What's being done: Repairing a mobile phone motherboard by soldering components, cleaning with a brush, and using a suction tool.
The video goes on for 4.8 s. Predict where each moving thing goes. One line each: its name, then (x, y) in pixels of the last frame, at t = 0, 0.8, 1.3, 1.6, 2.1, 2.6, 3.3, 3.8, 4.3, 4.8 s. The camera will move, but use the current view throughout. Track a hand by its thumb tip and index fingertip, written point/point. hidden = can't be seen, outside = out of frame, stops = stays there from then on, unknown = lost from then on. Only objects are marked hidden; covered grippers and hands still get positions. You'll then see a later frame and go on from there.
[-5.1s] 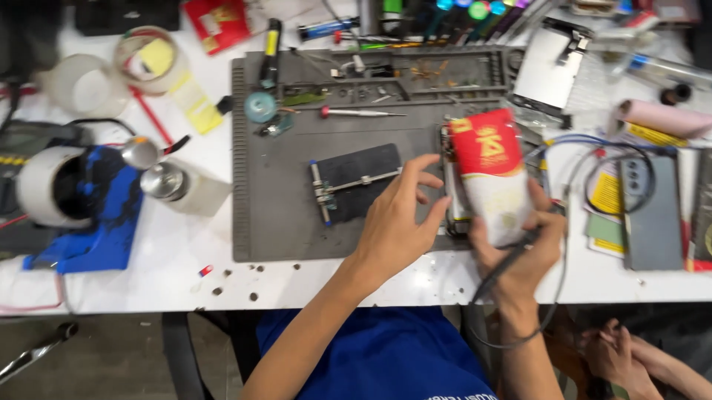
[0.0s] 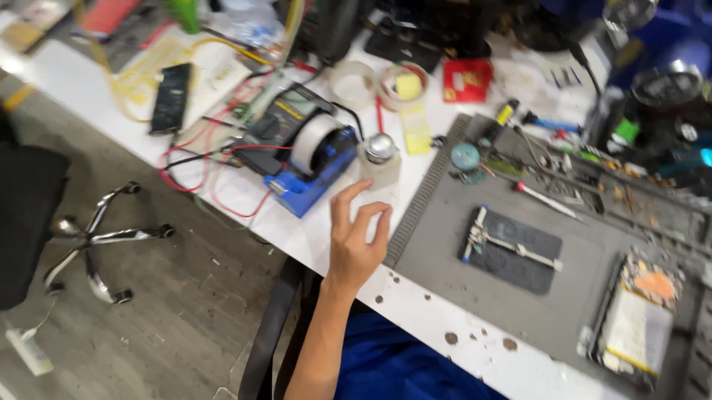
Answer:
black corded soldering iron: hidden (567, 334) (514, 295) (510, 290) (509, 289) (506, 288) (503, 293) stops
left hand: (389, 209)/(387, 207) (457, 270)/(499, 189) (456, 279)/(495, 190) (456, 278)/(496, 188) (459, 277)/(494, 188) (472, 252)/(482, 212) (463, 235)/(477, 214) (461, 233)/(476, 215) (463, 228)/(477, 215) (463, 226)/(476, 215)
right hand: (616, 353)/(660, 384) (549, 313)/(554, 292) (491, 271)/(502, 271) (490, 266)/(495, 267) (486, 267)/(495, 267) (486, 267)/(495, 266) (484, 266)/(492, 272) stops

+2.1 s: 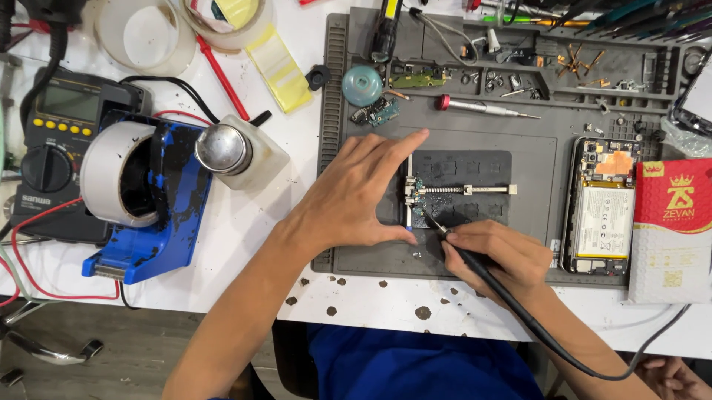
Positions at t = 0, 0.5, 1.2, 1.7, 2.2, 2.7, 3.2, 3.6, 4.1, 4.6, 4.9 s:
left hand: (414, 249)/(420, 133) (419, 225)/(414, 171) (402, 210)/(410, 178) (399, 207)/(409, 179) (399, 203)/(410, 179) stops

